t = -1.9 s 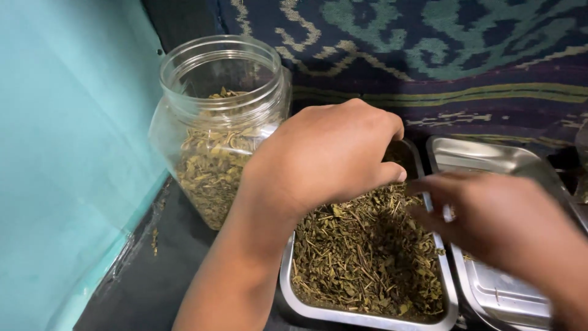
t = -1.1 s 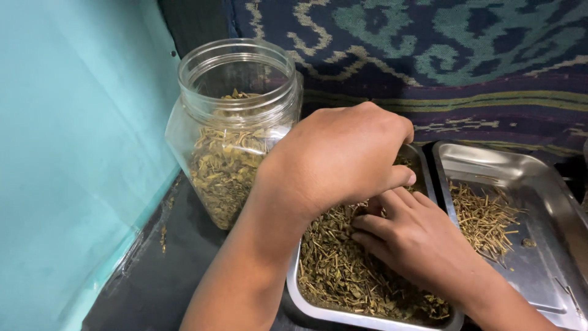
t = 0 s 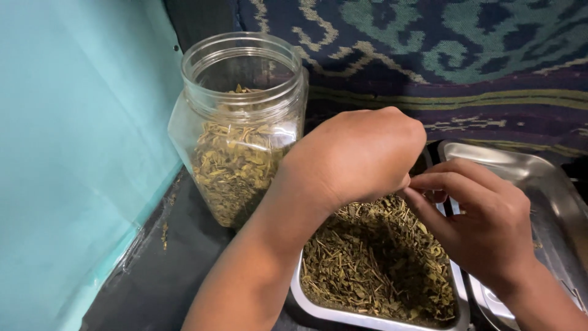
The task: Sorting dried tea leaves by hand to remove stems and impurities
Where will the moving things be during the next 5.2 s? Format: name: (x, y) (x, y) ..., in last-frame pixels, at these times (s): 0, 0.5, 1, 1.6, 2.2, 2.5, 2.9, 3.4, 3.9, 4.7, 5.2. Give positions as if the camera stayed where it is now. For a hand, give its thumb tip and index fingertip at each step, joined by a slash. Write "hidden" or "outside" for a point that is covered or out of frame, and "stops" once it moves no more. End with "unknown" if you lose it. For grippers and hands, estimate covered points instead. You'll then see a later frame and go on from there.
pale dried tea stem: (407, 185) (405, 171) (342, 50) (376, 94) hidden hidden hidden hidden hidden hidden hidden
left hand: (392, 176)/(380, 177) (372, 154)/(352, 155) (315, 60)/(293, 86) (346, 75)/(346, 91) (424, 167)/(377, 161) (408, 159)/(352, 154) (421, 174)/(383, 161) (420, 170)/(381, 162) (413, 164)/(389, 153) (413, 165)/(394, 146) (416, 165)/(406, 132)
right hand: (405, 191)/(412, 189) (410, 188)/(413, 188) (397, 196)/(406, 197) (405, 200)/(411, 174) (514, 192)/(510, 198) (446, 227)/(441, 196) (390, 245)/(389, 227) (394, 242)/(402, 246) (386, 237)/(403, 235) (382, 239)/(399, 235) (374, 244)/(395, 240)

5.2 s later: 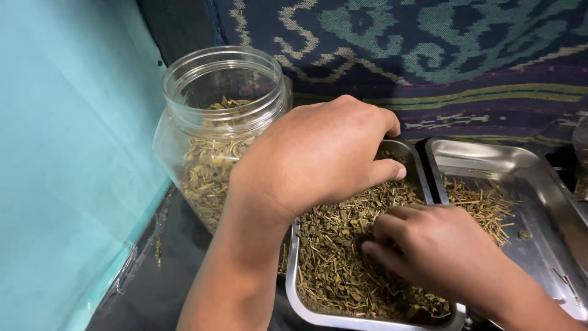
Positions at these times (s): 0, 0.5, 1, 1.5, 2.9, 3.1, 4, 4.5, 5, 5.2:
dried tea leaf sprig: hidden hidden hidden (396, 198) (309, 5) hidden hidden hidden hidden hidden
left hand: (399, 170)/(388, 137) (402, 172)/(393, 138) (399, 171)/(389, 147) (385, 190)/(370, 169) (284, 36)/(242, 62) (257, 39)/(226, 72) (421, 181)/(402, 173) (392, 190)/(386, 186) (362, 202)/(361, 212) (347, 193)/(353, 214)
right hand: (366, 248)/(387, 242) (375, 265)/(386, 254) (382, 236)/(387, 228) (388, 205)/(400, 200) (384, 214)/(407, 208) (389, 213)/(409, 203) (470, 188)/(480, 165) (389, 235)/(377, 218) (403, 228)/(393, 211) (470, 207)/(473, 203)

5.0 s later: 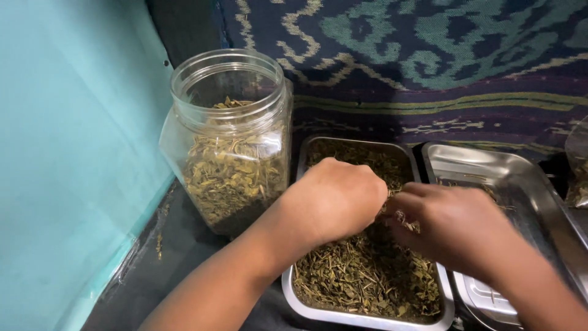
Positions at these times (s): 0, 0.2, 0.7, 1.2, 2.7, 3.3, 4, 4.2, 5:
left hand: (360, 202)/(358, 211) (345, 192)/(350, 213) (352, 191)/(356, 203) (347, 181)/(352, 193) (359, 196)/(361, 209) (364, 190)/(365, 204) (367, 189)/(365, 205) (369, 183)/(365, 203) (271, 70)/(228, 110)
right hand: (399, 228)/(389, 211) (463, 209)/(467, 205) (428, 218)/(422, 189) (395, 221)/(404, 220) (381, 226)/(398, 215) (393, 221)/(399, 221) (391, 208)/(402, 211) (392, 206)/(406, 209) (376, 237)/(378, 218)

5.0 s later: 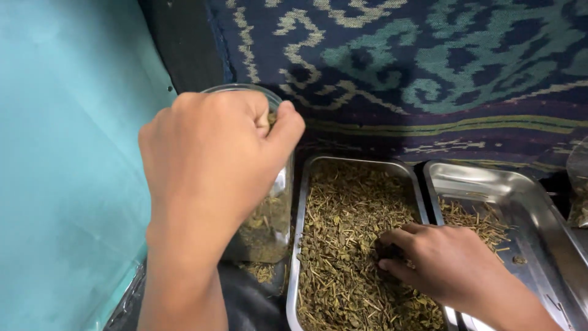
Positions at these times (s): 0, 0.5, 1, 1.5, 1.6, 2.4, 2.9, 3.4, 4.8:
left hand: (276, 112)/(236, 157) (288, 101)/(238, 163) (359, 122)/(305, 170) (396, 166)/(338, 193) (400, 174)/(342, 196) (403, 207)/(366, 206) (374, 229)/(352, 223) (394, 230)/(371, 228) (354, 221)/(353, 229)
right hand: (380, 262)/(382, 241) (384, 264)/(381, 239) (386, 252)/(390, 247) (387, 249)/(413, 251) (392, 249)/(417, 249) (390, 253)/(402, 246) (398, 253)/(407, 250) (406, 226)/(410, 229) (381, 256)/(373, 236)

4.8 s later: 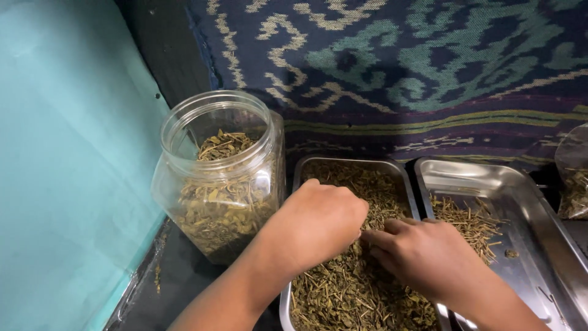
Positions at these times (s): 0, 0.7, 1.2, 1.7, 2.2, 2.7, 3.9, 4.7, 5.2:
thin dried tea stem: hidden hidden hidden hidden hidden (383, 218) (278, 109) hidden hidden
left hand: (347, 221)/(346, 228) (358, 222)/(350, 232) (366, 233)/(352, 229) (365, 233)/(353, 229) (359, 221)/(358, 236) (368, 213)/(363, 222) (261, 114)/(257, 135) (369, 193)/(338, 200) (395, 243)/(371, 249)
right hand: (376, 254)/(367, 235) (474, 216)/(479, 214) (393, 243)/(390, 210) (380, 246)/(378, 235) (385, 229)/(388, 222) (391, 224)/(389, 216) (382, 246)/(374, 233) (388, 229)/(388, 225) (400, 242)/(399, 231)

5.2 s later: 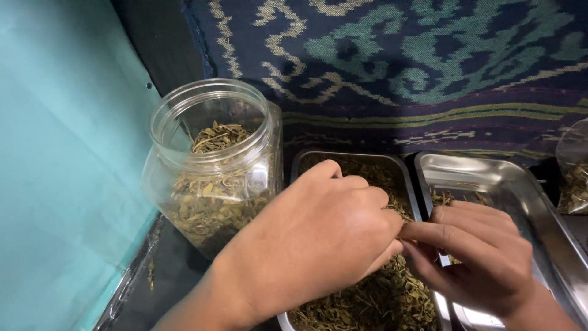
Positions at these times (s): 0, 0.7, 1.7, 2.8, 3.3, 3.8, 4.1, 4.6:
left hand: (396, 242)/(371, 247) (359, 212)/(330, 225) (384, 211)/(363, 211) (358, 242)/(344, 233) (349, 237)/(339, 227) (359, 241)/(351, 231) (355, 226)/(349, 242) (377, 200)/(366, 197)
right hand: (400, 241)/(399, 229) (388, 235)/(387, 229) (378, 240)/(386, 231) (380, 233)/(388, 234) (378, 253)/(379, 250) (380, 250)/(386, 242) (377, 240)/(379, 236) (381, 229)/(386, 224)

